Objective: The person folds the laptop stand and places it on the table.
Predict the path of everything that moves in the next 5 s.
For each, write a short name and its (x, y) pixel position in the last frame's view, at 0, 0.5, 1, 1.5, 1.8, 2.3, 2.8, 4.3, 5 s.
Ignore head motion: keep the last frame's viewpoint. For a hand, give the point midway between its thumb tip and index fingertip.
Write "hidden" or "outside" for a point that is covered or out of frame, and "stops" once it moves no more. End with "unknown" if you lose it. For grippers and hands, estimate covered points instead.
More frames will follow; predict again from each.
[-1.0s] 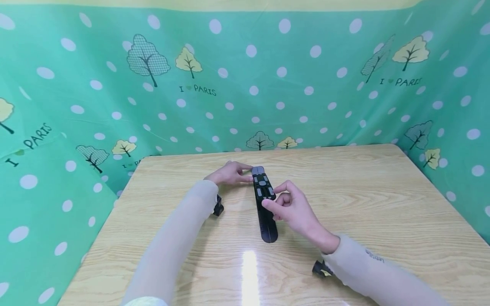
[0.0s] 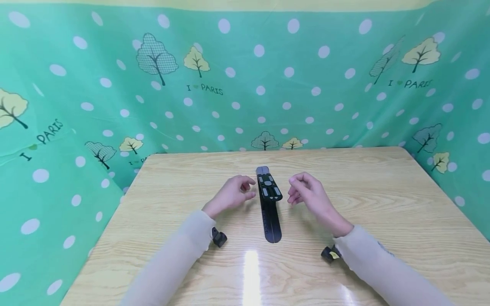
left hand: (253, 190) (255, 197) (259, 198) (259, 197) (259, 197) (259, 197) (258, 197) (258, 186) (258, 185)
right hand: (289, 180) (281, 192) (276, 197) (276, 197) (276, 197) (276, 198) (275, 196) (272, 185) (274, 184)

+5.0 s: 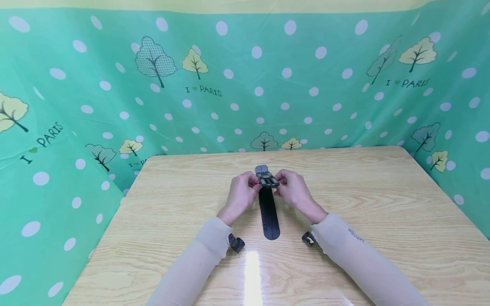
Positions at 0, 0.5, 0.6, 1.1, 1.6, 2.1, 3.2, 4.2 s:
left hand: (257, 186) (256, 185) (256, 185) (257, 181) (257, 181) (257, 186) (257, 201) (256, 209)
right hand: (273, 185) (273, 183) (273, 182) (271, 181) (270, 181) (271, 186) (268, 202) (268, 206)

